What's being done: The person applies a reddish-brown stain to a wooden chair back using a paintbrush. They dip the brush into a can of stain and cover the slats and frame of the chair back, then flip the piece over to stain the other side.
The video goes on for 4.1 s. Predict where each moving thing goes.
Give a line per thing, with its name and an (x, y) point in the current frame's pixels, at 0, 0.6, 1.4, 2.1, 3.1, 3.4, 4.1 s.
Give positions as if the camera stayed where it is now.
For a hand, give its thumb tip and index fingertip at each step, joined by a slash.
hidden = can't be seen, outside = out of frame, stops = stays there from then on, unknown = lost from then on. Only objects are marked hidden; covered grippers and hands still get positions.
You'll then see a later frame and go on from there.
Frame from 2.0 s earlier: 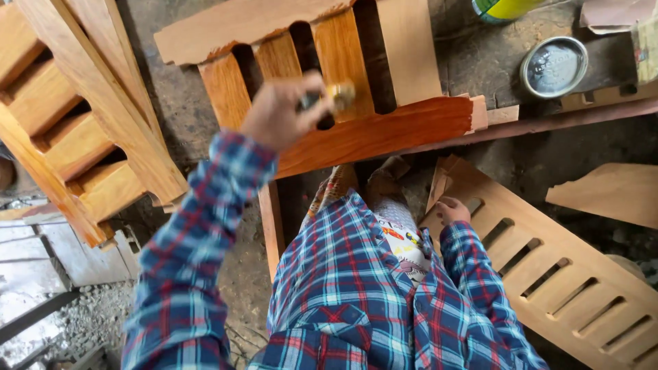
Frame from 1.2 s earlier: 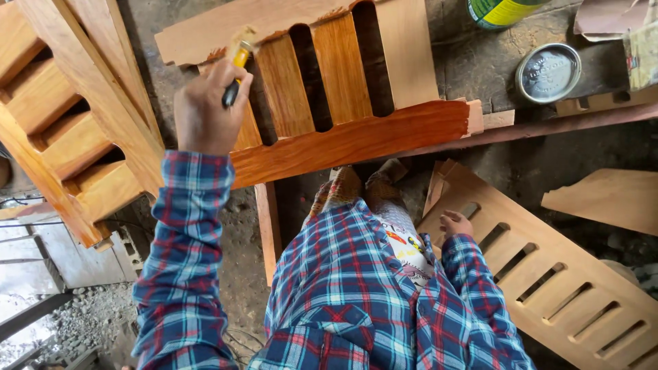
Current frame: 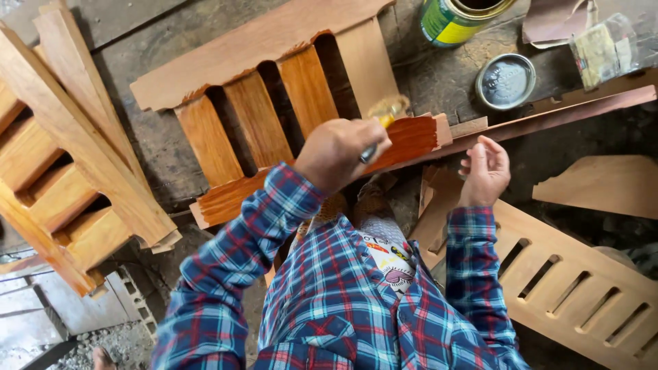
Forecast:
yellow paintbrush with black handle tip: (381, 125) (396, 134) (402, 108) (388, 80) (372, 71) (372, 104) (359, 72)
left hand: (382, 140)/(381, 136) (395, 150)/(393, 147) (402, 114)/(392, 116) (392, 80)/(384, 82) (369, 84)/(365, 90) (364, 118)/(363, 113) (354, 85)/(349, 82)
right hand: (480, 146)/(484, 140) (482, 167)/(488, 159) (463, 147)/(460, 136) (451, 130)/(450, 127) (450, 131)/(449, 131) stops

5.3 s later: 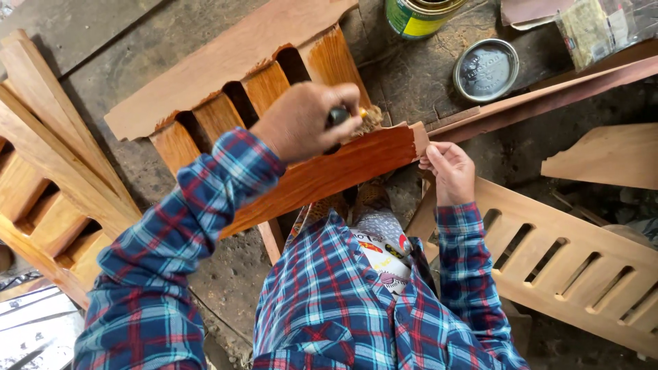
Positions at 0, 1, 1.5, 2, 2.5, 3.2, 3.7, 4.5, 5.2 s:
yellow paintbrush with black handle tip: (355, 116) (311, 75) (316, 115) (322, 155) (331, 134) (290, 88) (322, 70) (294, 61) (328, 175)
wooden chair back with four slats: (257, 117) (255, 130) (249, 134) (239, 140) (237, 143) (233, 153) (221, 158) (237, 154) (236, 145)
left hand: (360, 124)/(355, 115) (310, 99)/(308, 101) (315, 139)/(315, 132) (317, 170)/(313, 166) (333, 146)/(323, 143) (299, 97)/(288, 102) (323, 88)/(313, 91) (301, 71)/(292, 74) (331, 198)/(327, 194)
right hand: (430, 147)/(429, 141) (429, 155)/(428, 156) (430, 155)/(429, 152) (431, 161)/(430, 160) (427, 167)/(427, 166) (430, 168)/(429, 167) (432, 167)/(433, 163) (431, 163)/(432, 159) (432, 157)/(431, 149)

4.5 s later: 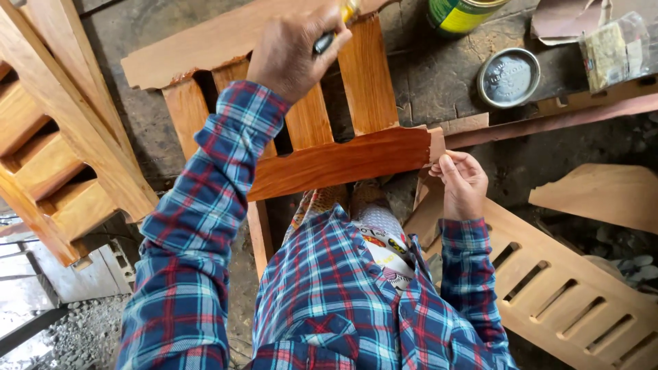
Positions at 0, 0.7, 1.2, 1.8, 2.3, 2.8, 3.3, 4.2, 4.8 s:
yellow paintbrush with black handle tip: (342, 20) (353, 142) (331, 123) (347, 124) (261, 87) (179, 107) (74, 130) (101, 89) (200, 34)
wooden chair back with four slats: (278, 95) (273, 94) (275, 97) (272, 94) (273, 97) (269, 102) (276, 101) (292, 97) (293, 99)
left hand: (347, 32)/(337, 33) (353, 165)/(349, 160) (331, 138)/(326, 138) (344, 138)/(338, 135) (253, 90)/(248, 96) (168, 115)/(167, 126) (52, 133)/(71, 145) (79, 77)/(83, 93) (189, 20)/(186, 34)

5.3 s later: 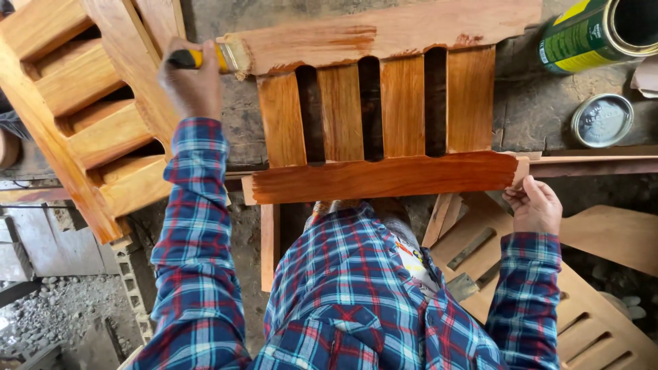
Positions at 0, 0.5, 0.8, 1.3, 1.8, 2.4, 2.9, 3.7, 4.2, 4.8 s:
yellow paintbrush with black handle tip: (214, 58) (378, 50) (215, 80) (285, 65) (390, 14) (205, 61) (352, 57) (348, 66) (220, 83) (463, 43)
left hand: (208, 42)/(202, 58) (395, 52)/(389, 49) (213, 68)/(214, 82) (285, 57)/(286, 64) (391, 7)/(387, 19) (200, 46)/(198, 59) (357, 60)/(349, 72) (347, 60)/(340, 71) (213, 73)/(211, 83) (468, 40)/(466, 45)

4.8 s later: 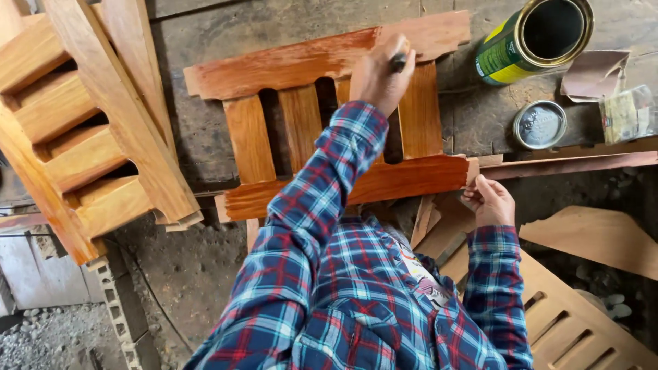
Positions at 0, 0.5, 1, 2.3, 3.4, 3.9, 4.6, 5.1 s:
yellow paintbrush with black handle tip: (399, 57) (189, 77) (342, 34) (227, 84) (578, 2) (533, 27) (542, 10) (572, 10)
wooden chair back with four slats: (332, 120) (331, 121) (332, 118) (326, 122) (355, 119) stops
green and yellow stain can: (535, 41) (535, 41) (535, 41) (535, 41) (533, 35) (510, 44) (519, 39) (520, 34)
left hand: (403, 54)/(401, 59) (184, 63)/(181, 74) (339, 26)/(332, 36) (225, 72)/(211, 76) outside (537, 24)/(529, 13) (563, 8)/(549, 17) (573, 8)/(557, 24)
right hand: (478, 176)/(475, 185) (478, 176)/(475, 185) (479, 175)/(477, 185) (473, 177)/(472, 180) (508, 61)/(613, 0) (495, 67)/(573, 10) (499, 61)/(584, 10) (499, 52)/(589, 1)

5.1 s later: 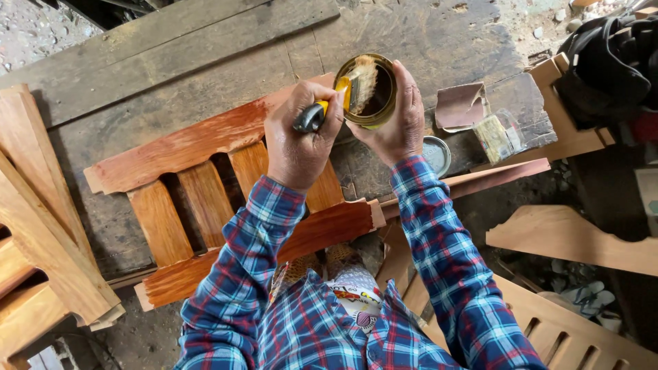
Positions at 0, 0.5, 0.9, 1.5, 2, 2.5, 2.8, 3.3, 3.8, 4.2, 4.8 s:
yellow paintbrush with black handle tip: (338, 97) (360, 103) (273, 86) (268, 114) (148, 170) (274, 106) (157, 169) (283, 117) (167, 174) (257, 116) (132, 174)
green and yellow stain can: (367, 92) (366, 92) (386, 93) stops
left hand: (338, 96)/(333, 108) (365, 120)/(361, 118) (248, 85)/(248, 96) (254, 108)/(252, 114) (152, 160)/(149, 165) (274, 102)/(270, 111) (152, 165)/(153, 172) (280, 115)/(277, 125) (159, 171)/(158, 174) (247, 109)/(247, 118) (123, 170)/(124, 172)
right hand: (350, 112)/(396, 66) (364, 109)/(397, 67) (366, 117)/(423, 71) (388, 152)/(436, 116) (386, 201)/(383, 193) (386, 207)/(382, 207) stops

